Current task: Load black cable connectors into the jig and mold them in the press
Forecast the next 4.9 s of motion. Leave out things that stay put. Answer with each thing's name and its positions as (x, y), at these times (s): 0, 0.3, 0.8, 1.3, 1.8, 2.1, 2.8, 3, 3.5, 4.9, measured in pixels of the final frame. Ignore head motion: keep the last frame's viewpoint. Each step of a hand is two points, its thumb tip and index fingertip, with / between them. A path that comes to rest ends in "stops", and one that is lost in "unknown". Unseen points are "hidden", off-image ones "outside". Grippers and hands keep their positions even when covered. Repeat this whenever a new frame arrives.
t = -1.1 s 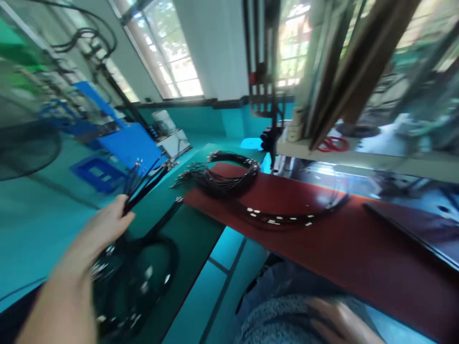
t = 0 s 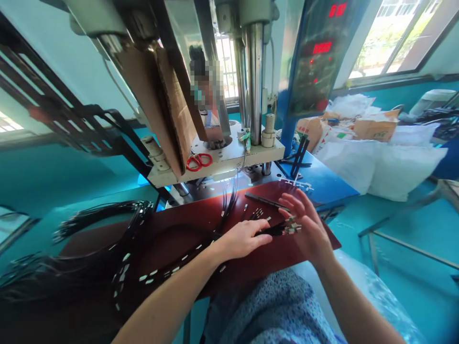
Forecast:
long dark metal jig bar: (268, 202) (268, 202) (268, 202) (280, 208) (279, 207) (279, 206) (281, 206) (278, 206) (284, 207) (276, 207)
left hand: (273, 236)/(273, 234) (279, 226)/(277, 234) (281, 229)/(280, 233) (275, 218)/(272, 216) (283, 230)/(279, 234) (284, 231)/(278, 235) (286, 230)/(279, 233) (287, 230)/(278, 235) (283, 224)/(277, 224) (281, 217)/(278, 220)
right hand: (297, 214)/(290, 192) (285, 199)/(273, 193) (268, 206)/(259, 206) (304, 224)/(298, 220) (289, 219)/(284, 227) (287, 218)/(282, 226) (289, 218)/(284, 227) (285, 219)/(280, 225) (292, 220)/(286, 211) (285, 220)/(279, 210)

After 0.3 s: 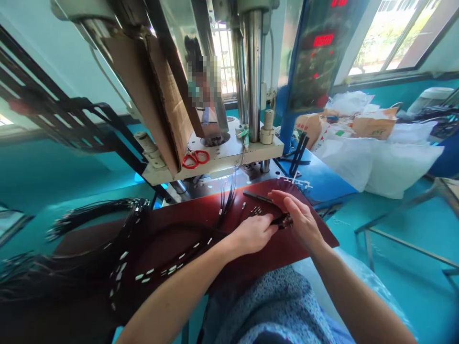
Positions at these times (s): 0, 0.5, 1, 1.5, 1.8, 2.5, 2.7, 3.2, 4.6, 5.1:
black cable bundle with connectors: (183, 226) (172, 224) (170, 227) (176, 229) (179, 227) (181, 226) (180, 227) (181, 225) stops
long dark metal jig bar: (264, 199) (264, 199) (279, 207) (278, 206) (277, 205) (279, 205) (277, 205) (282, 205) (275, 205) (281, 205)
left hand: (277, 225)/(275, 233) (279, 228)/(278, 232) (273, 217)/(270, 215) (281, 229)/(277, 233) (282, 230)/(276, 234) (285, 229)/(277, 232) (285, 229)/(276, 234) (282, 223)/(275, 223) (279, 215)/(277, 219) (275, 210)/(270, 218)
right hand: (284, 198)/(271, 192) (267, 205)/(258, 204) (303, 222)/(297, 218) (288, 218)/(283, 226) (286, 217)/(281, 224) (287, 217)/(282, 226) (284, 218)/(279, 223) (290, 219)/(284, 209) (283, 219)/(277, 209) (289, 220)/(284, 207)

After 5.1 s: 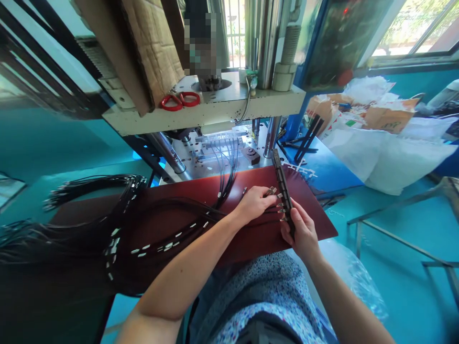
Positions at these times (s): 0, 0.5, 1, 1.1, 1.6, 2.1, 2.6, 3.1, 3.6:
left hand: (278, 197)/(271, 205) (274, 196)/(271, 203) (270, 180)/(269, 191) (271, 182)/(267, 192) (270, 186)/(267, 190) (269, 187)/(265, 190) (270, 182)/(261, 185) (268, 182)/(259, 185) (256, 168)/(251, 182)
right hand: (292, 208)/(286, 195) (284, 209)/(280, 197) (289, 208)/(283, 195) (289, 208)/(283, 195) (289, 207)/(283, 196) (284, 207)/(278, 196) stops

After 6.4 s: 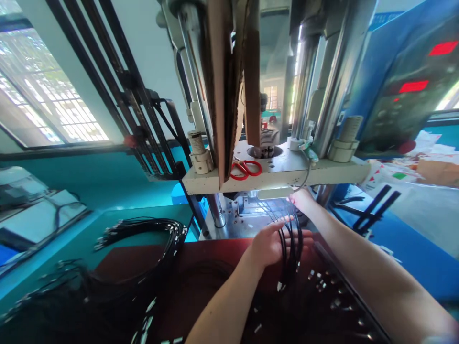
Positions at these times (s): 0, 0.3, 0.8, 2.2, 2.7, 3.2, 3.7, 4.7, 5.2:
black cable bundle with connectors: (316, 306) (316, 306) (316, 306) (316, 306) (316, 306) (316, 306) (316, 306) (271, 272) (228, 227)
black cable bundle with connectors: (289, 256) (321, 276) outside (280, 287) (196, 228) (143, 209) (164, 241) hidden hidden
long dark metal jig bar: (344, 285) (344, 285) (344, 285) (375, 329) (339, 297) (339, 297) (348, 295) (292, 211) (281, 204)
long dark metal jig bar: (276, 196) (294, 204) (421, 261) (331, 255) stops
left hand: (285, 221)/(295, 219) (316, 235)/(330, 242) outside (257, 231)/(269, 242) (127, 197)/(140, 201) (54, 182)/(56, 186) (212, 298)/(222, 263) (262, 277)/(260, 277) (251, 223)/(249, 222)
right hand: (289, 182)/(287, 186) (319, 198)/(319, 202) (449, 261)/(442, 265) outside/(383, 328) (279, 322)/(279, 325) (270, 321)/(264, 312) outside/(378, 334) (309, 215)/(303, 213) unknown

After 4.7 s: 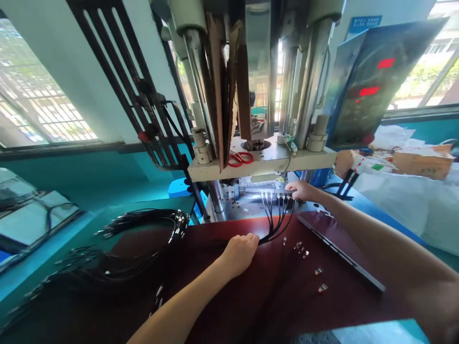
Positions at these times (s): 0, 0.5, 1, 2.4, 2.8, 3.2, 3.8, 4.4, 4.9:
black cable bundle with connectors: (262, 240) (226, 206) (232, 213) (239, 212) (244, 213) (246, 213) (248, 213) (250, 211) (245, 213)
long dark metal jig bar: (280, 194) (271, 190) (263, 186) hidden hidden hidden hidden hidden hidden
left hand: (255, 244)/(253, 246) (246, 205)/(244, 205) (249, 212)/(251, 208) (256, 196)/(257, 187) (258, 193)/(258, 186) (269, 197)/(268, 188) (272, 197)/(271, 183) (272, 192)/(270, 185) (253, 200)/(252, 192)

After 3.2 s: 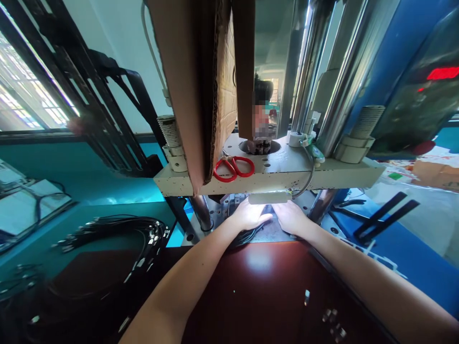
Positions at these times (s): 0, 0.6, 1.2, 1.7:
left hand: (273, 216)/(271, 202) (277, 216)/(276, 196) (277, 209)/(274, 198) (251, 218)/(250, 207)
right hand: (276, 211)/(270, 204) (282, 208)/(276, 204) (280, 206)/(272, 199) (284, 200)/(274, 198)

